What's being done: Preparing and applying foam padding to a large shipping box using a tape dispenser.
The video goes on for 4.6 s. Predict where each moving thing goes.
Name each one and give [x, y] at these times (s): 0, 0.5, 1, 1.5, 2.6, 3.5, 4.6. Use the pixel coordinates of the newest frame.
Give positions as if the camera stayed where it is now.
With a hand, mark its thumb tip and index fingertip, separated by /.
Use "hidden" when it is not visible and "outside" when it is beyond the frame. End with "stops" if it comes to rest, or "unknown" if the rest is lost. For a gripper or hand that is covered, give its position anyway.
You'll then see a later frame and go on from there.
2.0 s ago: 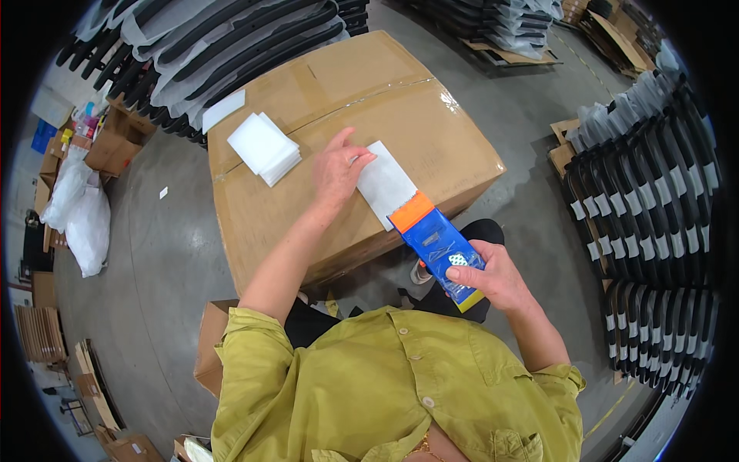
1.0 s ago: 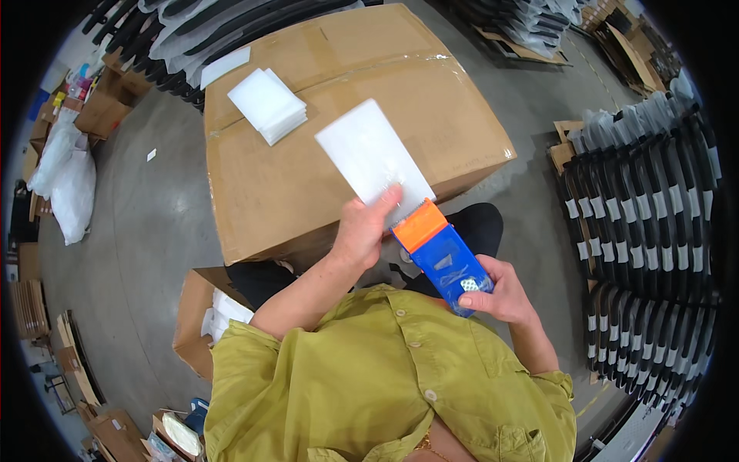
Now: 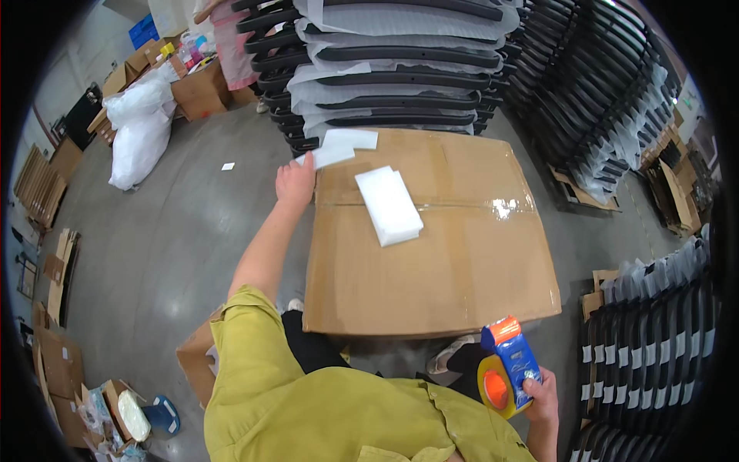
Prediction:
blue and orange tape dispenser: [509, 363] [499, 352] [496, 360] [496, 369] [513, 388] [519, 383] [509, 390]
white foam sheet: [327, 155] [354, 162] [351, 163] stops
white foam sheet: hidden hidden hidden hidden [448, 248] [481, 288] [481, 288]
white foam sheet: hidden hidden hidden hidden [435, 227] [481, 244] [507, 254]
left hand: [307, 171]/[307, 156] [341, 172]/[341, 156] [351, 175]/[336, 160] [401, 238]/[398, 205] [440, 265]/[436, 253] [475, 270]/[482, 263] [496, 345]/[489, 333]
right hand: [528, 382]/[516, 370] [514, 371]/[505, 361] [508, 380]/[499, 369] [510, 393]/[502, 380] [522, 411]/[513, 396] [523, 413]/[520, 395] [516, 424]/[509, 403]

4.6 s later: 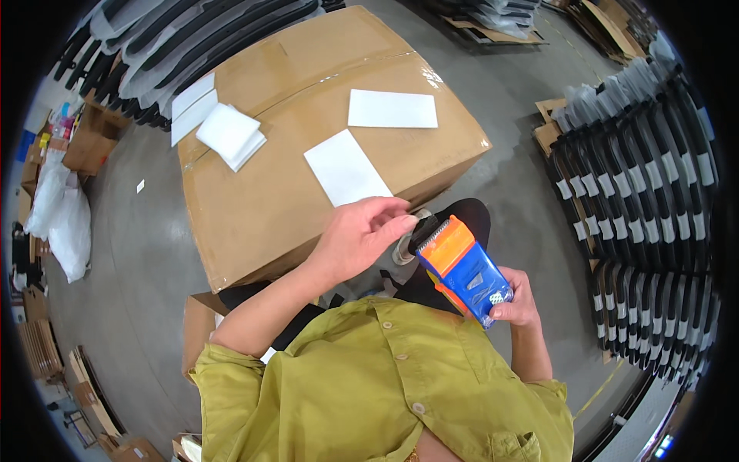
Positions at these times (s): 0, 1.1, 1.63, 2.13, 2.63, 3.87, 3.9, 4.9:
blue and orange tape dispenser: [465, 270] [408, 261] [413, 277] [426, 281] [448, 267] [438, 264] [438, 265] [440, 275]
white foam sheet: [346, 171] [354, 178] [347, 194] [415, 203] [139, 165] [208, 137] [209, 137] [201, 139]
left hand: [411, 222]/[403, 211] [322, 141]/[307, 132] [360, 214]/[371, 219] [394, 245]/[394, 238] [156, 191]/[152, 179] [201, 157]/[196, 143] [205, 155]/[199, 143] [295, 122]/[292, 123]
right hand: [491, 313]/[475, 285] [423, 284]/[416, 275] [433, 306]/[429, 292] [451, 296]/[440, 287] [467, 273]/[456, 266] [454, 280]/[448, 272] [454, 282]/[448, 273] [452, 294]/[448, 287]

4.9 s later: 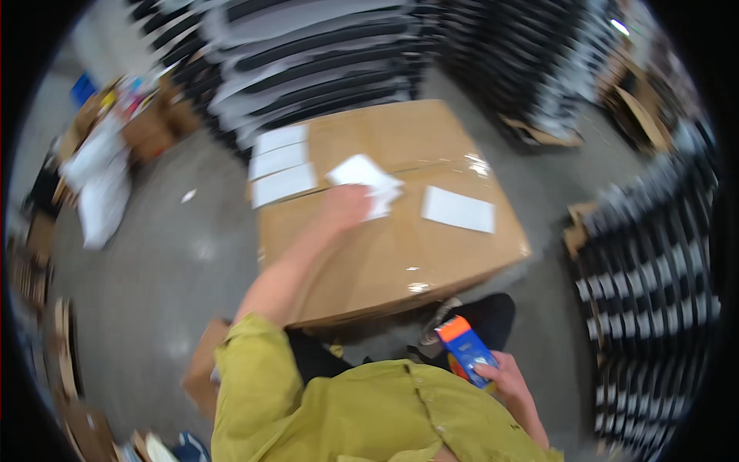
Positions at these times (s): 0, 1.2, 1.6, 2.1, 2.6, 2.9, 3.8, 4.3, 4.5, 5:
blue and orange tape dispenser: [468, 351] [451, 348] [446, 345] [438, 338] [434, 317] [429, 309] [442, 341] [468, 341] [478, 341] [462, 342]
white foam sheet: [360, 177] [340, 270] [340, 270] [340, 270] [352, 267] [353, 267] [347, 256] [464, 375] [288, 232] [288, 211]
left hand: [369, 200]/[364, 199] [404, 316]/[410, 324] [397, 315]/[403, 327] [385, 291]/[386, 298] [330, 248]/[325, 249] [331, 249]/[321, 239] [365, 279]/[376, 279] [410, 343]/[419, 332] [262, 262]/[263, 241] [276, 230]/[272, 216]
right hand: [476, 367]/[472, 362] [470, 383]/[470, 362] [469, 378]/[469, 358] [462, 371]/[460, 354] [453, 336]/[447, 324] [445, 327]/[442, 314] [461, 373]/[460, 359] [477, 337]/[471, 333] [496, 347]/[487, 339] [478, 352]/[469, 345]

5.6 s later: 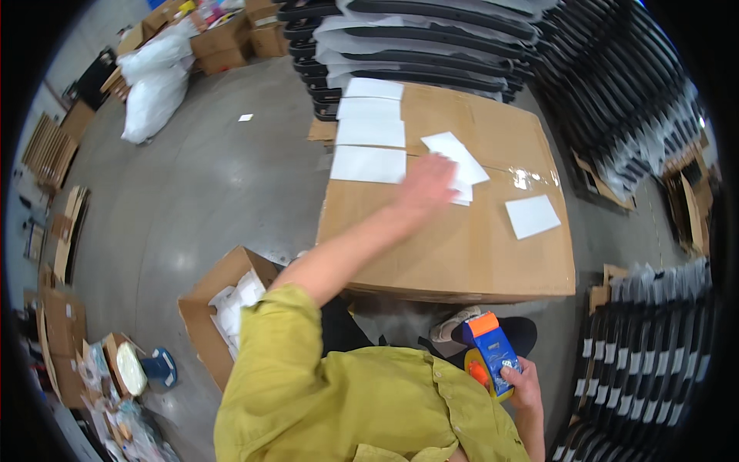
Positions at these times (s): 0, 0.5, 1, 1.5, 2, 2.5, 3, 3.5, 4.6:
blue and orange tape dispenser: [491, 353] [492, 361] [492, 361] [473, 360] [449, 364] [443, 358] [437, 352] [448, 368] [463, 363]
white foam sheet: [456, 158] [459, 163] [421, 252] [421, 252] [425, 261] [422, 258] [406, 275] [400, 251] [362, 206]
left hand: [453, 194]/[452, 168] [452, 189]/[461, 176] [447, 319]/[451, 293] [458, 315]/[456, 320] [420, 248]/[414, 251] [414, 218]/[408, 198] [406, 286]/[421, 293] [411, 265]/[417, 255] [343, 219]/[346, 200]
right hand: [504, 369]/[493, 361] [504, 378]/[494, 368] [504, 397]/[497, 375] [482, 401]/[484, 378] [449, 400]/[453, 381] unknown

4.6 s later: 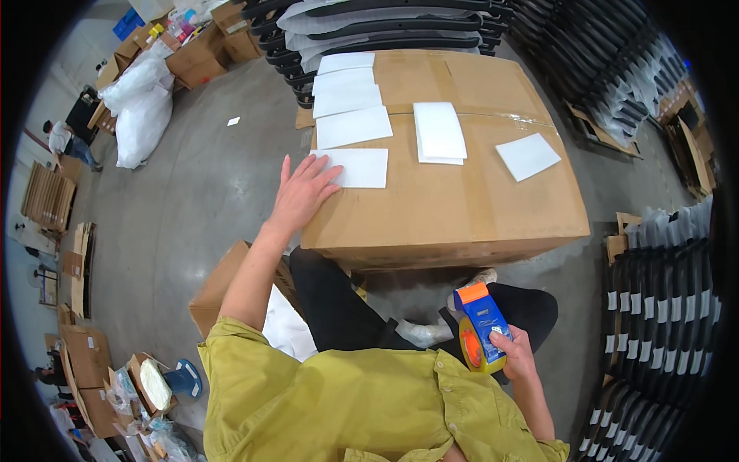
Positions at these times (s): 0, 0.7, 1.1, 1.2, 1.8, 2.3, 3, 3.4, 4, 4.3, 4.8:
blue and orange tape dispenser: [483, 326] [479, 325] [476, 327] [475, 329] [475, 330] [477, 329] [504, 329] [509, 335] [499, 344] [495, 341] [487, 332]
white foam sheet: [350, 167] [344, 160] [337, 160] [339, 160] stops
white foam sheet: [439, 131] [439, 131] [439, 131] [439, 131] [439, 131] [442, 130] [461, 214] [489, 202] [445, 204] stops
left hand: [336, 187]/[337, 169] [309, 170]/[308, 153] [312, 172]/[290, 144] [321, 172]/[294, 143] [300, 164]/[270, 149] [457, 154]/[449, 134] [460, 256]/[464, 236] [488, 241]/[497, 210] [489, 289]/[487, 295] [484, 290]/[480, 303] [470, 275]/[469, 292]
right hand: [492, 334]/[485, 330] [487, 336]/[482, 332] [485, 339]/[481, 336] [483, 340]/[478, 336] [484, 343]/[477, 336] [483, 346]/[481, 341] [511, 348]/[506, 338] [517, 350]/[509, 340] [500, 388]/[507, 361] [493, 386]/[503, 360] [488, 375]/[499, 355]

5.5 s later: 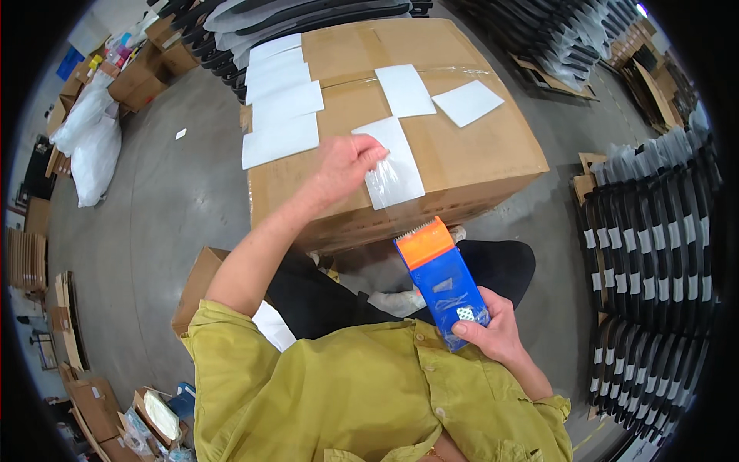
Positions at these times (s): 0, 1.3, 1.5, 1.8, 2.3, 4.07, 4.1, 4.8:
blue and orange tape dispenser: [443, 282] [433, 278] [439, 289] [441, 303] [454, 308] [451, 278] stops
white foam sheet: [389, 163] [370, 176] [363, 166] [365, 178] [487, 280] [286, 179] stops
left hand: [383, 152]/[378, 157] [380, 190]/[385, 189] [373, 184]/[382, 184] [373, 190]/[380, 191] [439, 270]/[445, 259] [273, 190]/[251, 171] [272, 190]/[246, 171] [278, 189]/[216, 172]
right hand: [451, 322]/[454, 307] [447, 320]/[447, 300] [454, 333]/[457, 312] [449, 355]/[463, 328] [474, 305]/[473, 272] [462, 283]/[458, 283] stops

